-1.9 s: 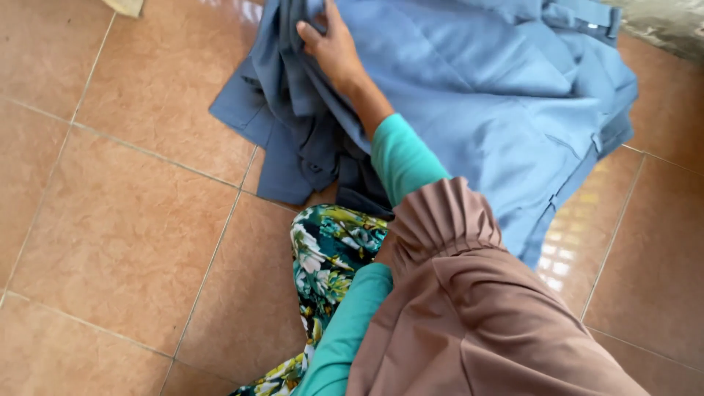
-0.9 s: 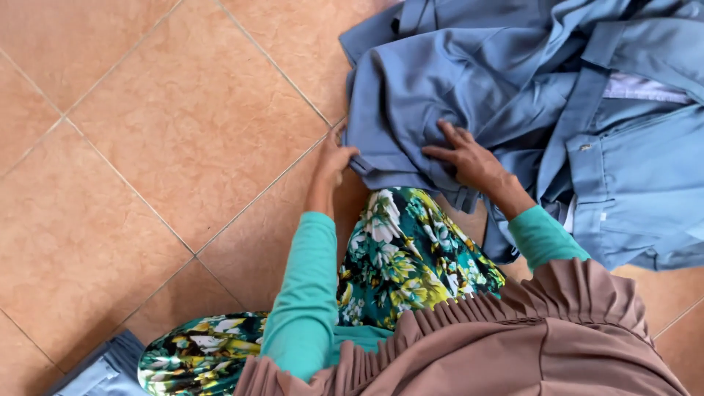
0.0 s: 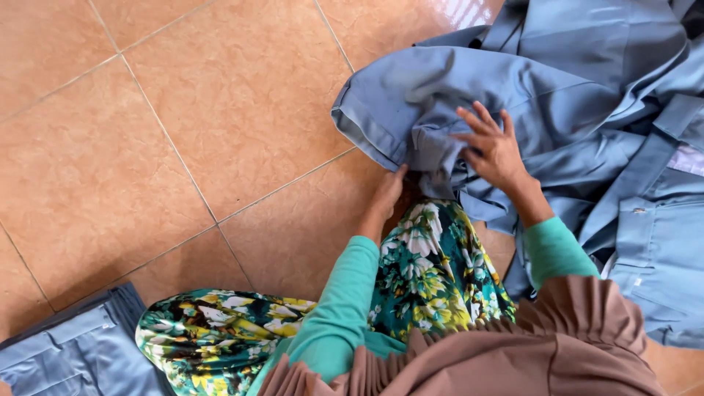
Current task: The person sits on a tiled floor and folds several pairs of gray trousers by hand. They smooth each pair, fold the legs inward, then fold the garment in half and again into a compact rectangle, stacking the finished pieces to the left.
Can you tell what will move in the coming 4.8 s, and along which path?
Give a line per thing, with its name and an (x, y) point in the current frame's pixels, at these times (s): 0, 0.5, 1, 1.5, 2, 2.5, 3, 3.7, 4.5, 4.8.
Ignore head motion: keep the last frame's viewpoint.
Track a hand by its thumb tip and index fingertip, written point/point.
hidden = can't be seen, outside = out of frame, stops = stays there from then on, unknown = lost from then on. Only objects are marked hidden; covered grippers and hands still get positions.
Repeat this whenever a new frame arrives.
gray-blue trousers: (506, 105) (465, 109) (443, 122) (389, 133) (316, 162) (261, 185) (250, 180) (222, 189) (222, 190) (217, 193)
left hand: (408, 158)/(398, 167) (336, 162)/(340, 159) (302, 162)/(325, 163) (231, 197)/(225, 197) (238, 214)/(260, 224) (149, 263)/(173, 257) (245, 208)/(256, 216) (204, 234)/(203, 243) (271, 237)/(266, 215) (249, 228)/(244, 215)
right hand: (463, 150)/(451, 139) (397, 114)/(399, 108) (340, 201)/(327, 170) (333, 208)/(306, 194) (281, 228)/(258, 218) (304, 226)/(279, 216) (293, 224)/(272, 213) (317, 220)/(286, 213) (371, 151)/(386, 132) (369, 140)/(371, 138)

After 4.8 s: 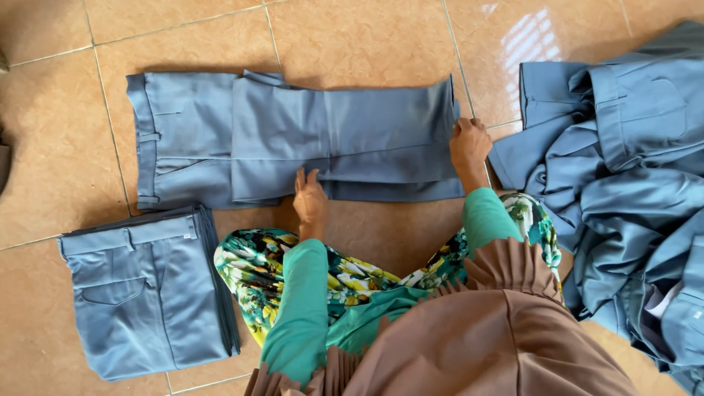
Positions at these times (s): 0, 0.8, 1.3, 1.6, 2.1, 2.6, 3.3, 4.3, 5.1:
gray-blue trousers: (303, 141) (307, 141) (310, 139) (309, 142) (314, 145) (314, 146) (299, 158) stops
left hand: (317, 183)/(317, 169) (304, 198)/(312, 183) (316, 188)/(310, 173) (314, 148)/(316, 142) (326, 102)/(322, 101) (323, 100)/(316, 95) (274, 120)/(265, 113) (372, 164)/(359, 143) (354, 172)/(334, 157)
right hand: (456, 127)/(459, 125) (457, 149)/(474, 143) (466, 144)/(494, 127) (470, 144)/(482, 140) (475, 152)/(495, 143) (474, 155)/(486, 154) (447, 131)/(462, 128) (393, 151)/(394, 132) (462, 131)/(471, 120)

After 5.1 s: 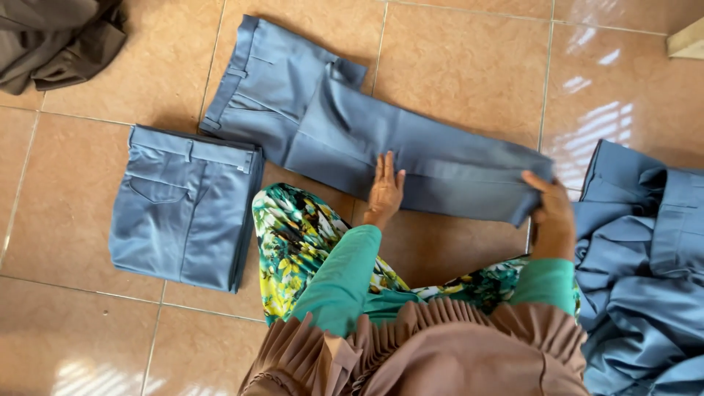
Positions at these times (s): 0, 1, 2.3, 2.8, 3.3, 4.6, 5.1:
gray-blue trousers: (363, 137) (382, 132) (381, 128) (381, 128) (378, 141) (412, 155) (404, 155)
left hand: (405, 172)/(392, 152) (387, 135)/(387, 151) (437, 130)/(444, 112) (427, 151)/(427, 127) (388, 179)/(389, 157) (355, 156)/(354, 164) (336, 171)/(327, 163)
right hand: (524, 173)/(536, 168) (414, 154)/(431, 134) (453, 145)/(465, 127) (478, 172)/(495, 158) (485, 208)/(505, 203) (423, 187)/(439, 170) (453, 206)/(458, 185)

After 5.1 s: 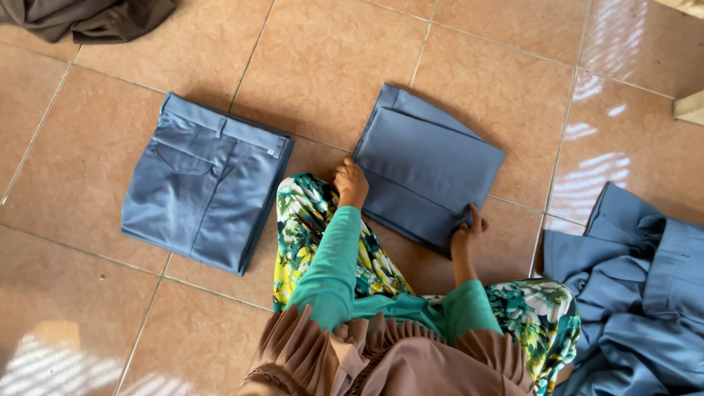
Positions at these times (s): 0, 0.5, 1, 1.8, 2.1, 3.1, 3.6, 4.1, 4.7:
gray-blue trousers: (426, 167) (432, 170) (432, 170) (432, 170) (432, 170) (433, 174) (388, 170) (406, 164) (434, 164)
left hand: (356, 173)/(348, 164) (423, 196)/(428, 176) (428, 169)/(429, 148) (423, 179)/(422, 159) (421, 186)/(418, 164) (386, 191)/(366, 179) (424, 154)/(380, 135) (411, 227)/(407, 229) (389, 184)/(366, 180)
right hand: (467, 224)/(475, 204) (428, 189)/(433, 174) (438, 168)/(448, 150) (448, 184)/(459, 169) (450, 192)/(465, 177) (423, 243)/(450, 203) (425, 211)/(438, 217) (451, 203)/(459, 205) (476, 222)/(489, 213)

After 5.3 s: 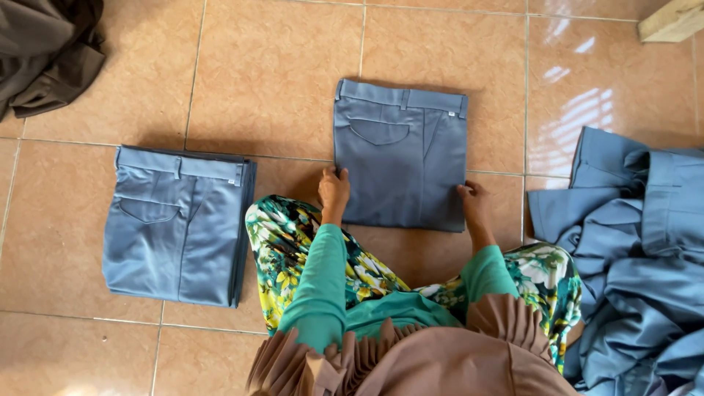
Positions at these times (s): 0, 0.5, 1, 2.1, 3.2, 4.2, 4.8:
gray-blue trousers: (400, 156) (400, 150) (400, 150) (410, 157) (219, 134) (182, 230) (165, 237)
left hand: (345, 172)/(334, 172) (403, 174)/(395, 149) (361, 144)/(348, 122) (364, 157)/(350, 160) (164, 140)/(149, 137) (138, 231)/(117, 224) (217, 213)/(191, 204)
right hand: (458, 185)/(465, 179) (427, 162)/(438, 143) (423, 164)/(437, 142) (441, 155)/(459, 149) (259, 135)/(282, 117) (233, 226)/(261, 206) (218, 208)/(207, 183)

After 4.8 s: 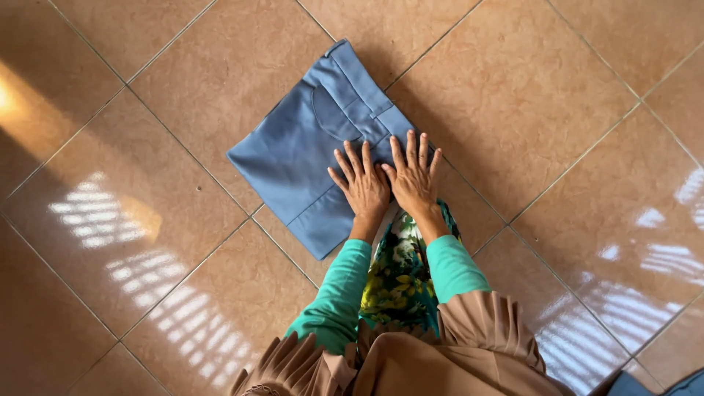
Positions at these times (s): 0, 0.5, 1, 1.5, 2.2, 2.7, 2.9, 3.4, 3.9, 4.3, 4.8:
left hand: (378, 169)/(365, 144) (395, 166)/(384, 141) (446, 181)/(446, 150) (521, 243)/(531, 216) (598, 331)/(619, 321) (557, 372)/(557, 364) (601, 393)/(599, 385) outside outside outside (615, 306)/(637, 301)
right hand: (385, 167)/(393, 139) (403, 164)/(416, 138) (457, 181)/(482, 162) (530, 244)/(564, 237) (606, 347)/(634, 353) outside outside outside outside outside outside

